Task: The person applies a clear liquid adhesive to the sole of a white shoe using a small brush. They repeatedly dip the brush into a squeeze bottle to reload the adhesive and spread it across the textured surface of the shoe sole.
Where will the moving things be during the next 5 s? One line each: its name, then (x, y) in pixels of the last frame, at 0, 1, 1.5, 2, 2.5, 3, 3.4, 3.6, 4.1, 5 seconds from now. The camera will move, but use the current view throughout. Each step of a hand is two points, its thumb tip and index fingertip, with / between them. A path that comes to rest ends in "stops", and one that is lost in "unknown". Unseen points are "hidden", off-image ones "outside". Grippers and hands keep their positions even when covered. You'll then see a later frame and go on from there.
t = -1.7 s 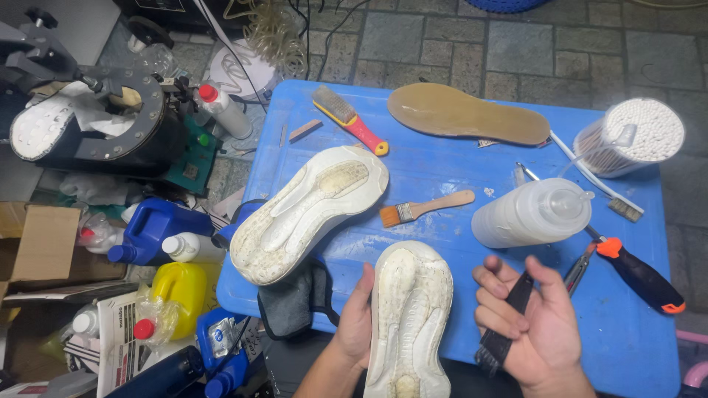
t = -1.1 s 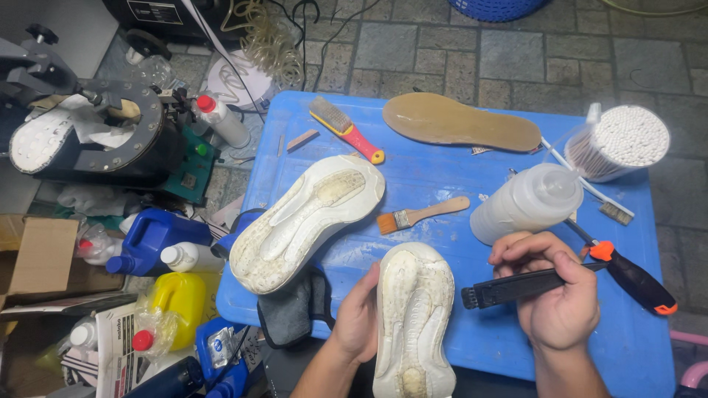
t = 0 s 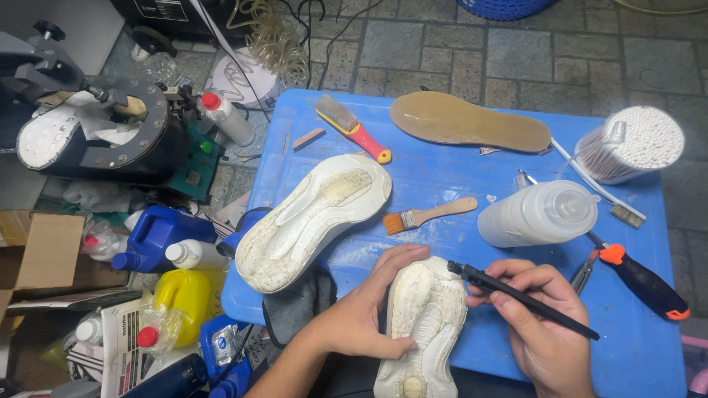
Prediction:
white shoe: (423, 335) (422, 328) (424, 327) (423, 327) (421, 328) (421, 327) (420, 327) (421, 327) (419, 323) (417, 318)
black-handled brush: (520, 298) (514, 275) (512, 274) (523, 283) (533, 281) (533, 282) (532, 276) (532, 276) (538, 292) (524, 317)
left hand: (410, 351)/(425, 253) (421, 327)/(396, 250) (422, 322)/(393, 246) (420, 322)/(393, 248) (419, 321)/(392, 250) (419, 321)/(391, 249) (416, 321)/(388, 250) (417, 322)/(389, 250) (415, 319)/(387, 246) (414, 312)/(384, 242)
right hand: (502, 299)/(511, 288) (491, 280)/(502, 261) (484, 280)/(496, 266) (493, 286)/(506, 269) (504, 283)/(522, 265) (508, 286)/(520, 269) (511, 281)/(523, 265) (512, 281)/(522, 266) (516, 292)/(525, 289) (491, 306)/(505, 288)

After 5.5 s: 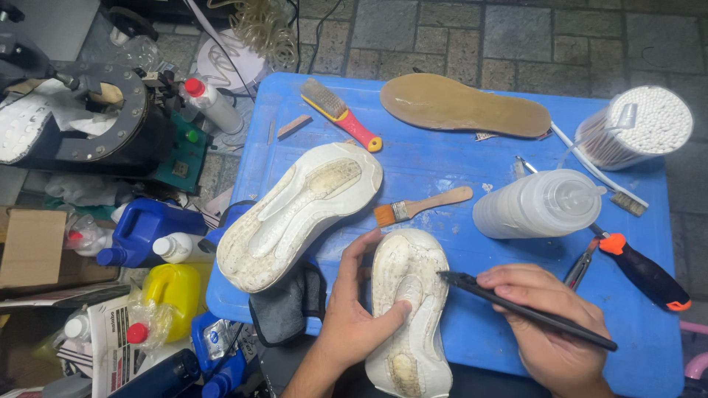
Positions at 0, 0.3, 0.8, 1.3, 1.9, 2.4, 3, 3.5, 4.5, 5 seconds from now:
white shoe: (408, 314) (405, 313) (404, 312) (404, 311) (403, 308) (402, 306) (400, 303) (393, 307) (402, 310) (403, 310)
black-handled brush: (527, 310) (515, 324) (515, 328) (524, 288) (509, 286) (507, 282) (543, 290) (513, 309) (545, 282) (569, 261)
translucent squeeze bottle: (537, 205) (537, 205) (537, 205) (537, 205) (537, 205) (537, 205) (537, 205) (537, 205) (570, 225) (564, 210)
left hand: (406, 305)/(376, 232) (404, 300)/(371, 229) (402, 297)/(370, 228) (401, 300)/(368, 229) (398, 296)/(363, 228) (396, 296)/(360, 228) (391, 291)/(355, 226) (373, 285)/(346, 218) (388, 277)/(366, 217) (391, 279)/(369, 220)
right hand: (492, 302)/(502, 287) (485, 318)/(493, 302) (505, 327)/(499, 303) (508, 289)/(516, 292) (498, 287)/(502, 290) (496, 282)/(502, 284) (531, 294)/(564, 267) (535, 291)/(508, 266) (609, 236)/(559, 215) (548, 232)/(545, 214)

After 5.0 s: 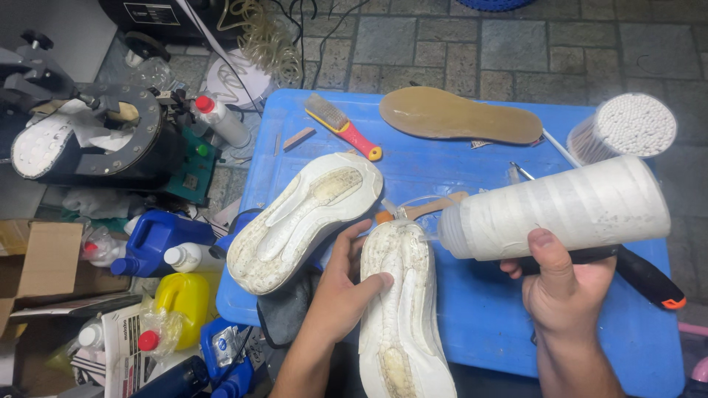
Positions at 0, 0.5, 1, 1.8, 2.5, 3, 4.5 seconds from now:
black-handled brush: (559, 260) (559, 261) (572, 284) (573, 316) (579, 334) (492, 337) (492, 304)
translucent squeeze bottle: (553, 211) (552, 211) (551, 235) (540, 273) (539, 294) (505, 269) (534, 195)
left hand: (389, 281)/(368, 224) (387, 280)/(370, 223) (386, 275)/(368, 222) (386, 271)/(367, 218) (384, 269)/(373, 213) (382, 269)/(360, 204) (391, 281)/(363, 217)
right hand: (538, 232)/(536, 215) (531, 233)/(526, 223) (532, 262)/(532, 244) (526, 307)/(533, 269) (527, 336)/(544, 257) (546, 263)/(499, 246) (480, 304)/(489, 290)

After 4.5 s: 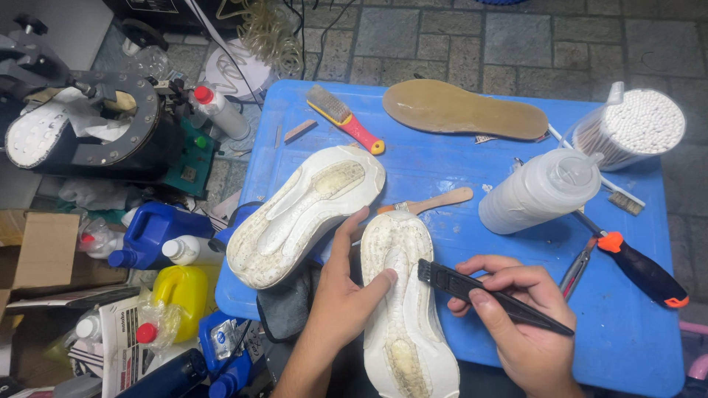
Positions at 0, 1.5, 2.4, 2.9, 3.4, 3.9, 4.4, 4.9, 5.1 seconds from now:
white shoe: (406, 304) (407, 302) (407, 298) (405, 294) (403, 286) (403, 283) (396, 271) stops
black-handled brush: (494, 297) (503, 279) (497, 301) (500, 311) (504, 311) (520, 313) (526, 324) (527, 324) (544, 320)
left hand: (392, 275)/(364, 211) (393, 276)/(365, 209) (388, 270)/(358, 206) (384, 264)/(352, 202) (382, 257)/(344, 198) (385, 255)/(343, 194) (378, 250)/(328, 190) (374, 245)/(325, 191) (371, 244)/(320, 191)
right hand: (483, 297)/(491, 283) (496, 276)/(502, 262) (487, 299)/(491, 289) (487, 309)/(492, 299) (491, 307)/(495, 300) (506, 312)/(510, 301) (509, 321)/(512, 309) (517, 323)/(523, 312) (534, 312)/(540, 302)

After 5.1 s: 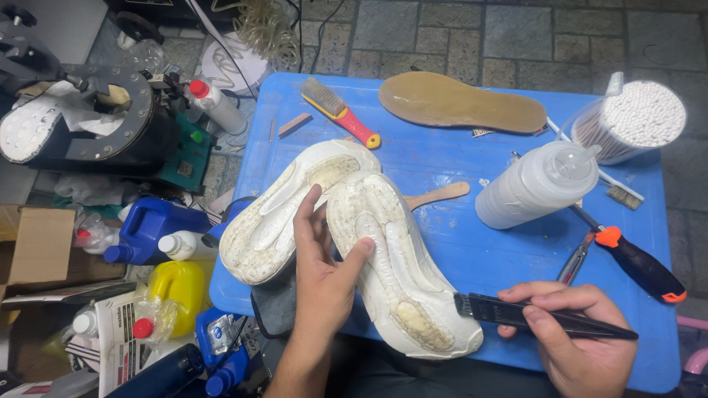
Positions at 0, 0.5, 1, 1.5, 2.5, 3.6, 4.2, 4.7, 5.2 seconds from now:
white shoe: (396, 265) (397, 262) (396, 263) (383, 247) (401, 269) (403, 282) (417, 251) (419, 246) (421, 242)
black-handled brush: (544, 320) (534, 320) (544, 330) (547, 329) (605, 301) (504, 247) (586, 297) (600, 277) (601, 274)
translucent squeeze bottle: (537, 185) (537, 185) (537, 185) (537, 185) (537, 185) (529, 173) (610, 233) (596, 224) (595, 221)
left hand: (368, 242)/(318, 188) (372, 243)/(320, 189) (369, 246)/(320, 189) (357, 245)/(298, 192) (397, 233)/(363, 167) (394, 287)/(363, 230) (409, 239)/(382, 183) stops
right hand: (534, 311)/(540, 301) (525, 315)/(531, 304) (534, 323)/(541, 308) (537, 323)/(543, 314) (686, 296)/(626, 300) (553, 179)/(500, 168) (635, 252)/(587, 220) (575, 255)/(570, 223) (565, 250)/(563, 231)

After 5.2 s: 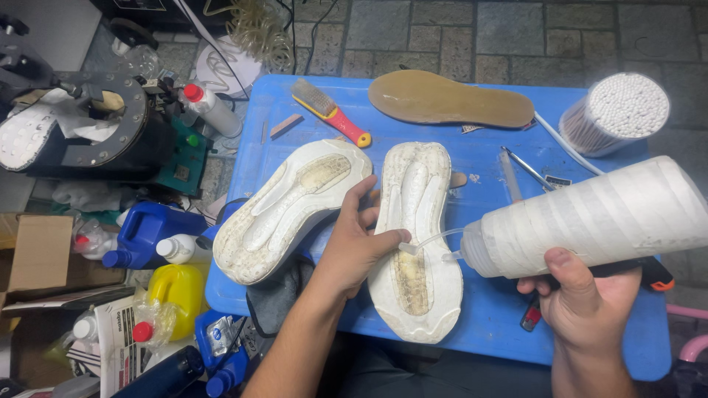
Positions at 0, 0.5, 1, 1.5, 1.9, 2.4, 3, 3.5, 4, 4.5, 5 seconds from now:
white shoe: (415, 243) (412, 236) (413, 236) (411, 235) (409, 234) (412, 247) (410, 259) stops
black-handled brush: (592, 272) (616, 284) (615, 313) (585, 315) (562, 318) (500, 292) (505, 258) (565, 286) (538, 279) (536, 279) (530, 280)
translucent squeeze bottle: (584, 220) (588, 235) (587, 264) (589, 277) (580, 264) (506, 220) (525, 172) stops
left hand: (404, 238)/(375, 181) (401, 232)/(368, 178) (399, 229)/(366, 177) (397, 229)/(366, 178) (396, 228)/(366, 180) (397, 242)/(374, 193) (397, 259)/(384, 210) (399, 264)/(381, 211) (400, 266)/(381, 215) stops
right hand: (556, 249)/(554, 230) (564, 264)/(562, 252) (560, 295)/(574, 249) (551, 311)/(587, 237) (574, 290)/(539, 241) (558, 205)/(490, 207) (547, 183)/(483, 203) (629, 280)/(581, 257) (550, 282)/(552, 265) (551, 271)/(536, 261) (551, 271)/(534, 261)

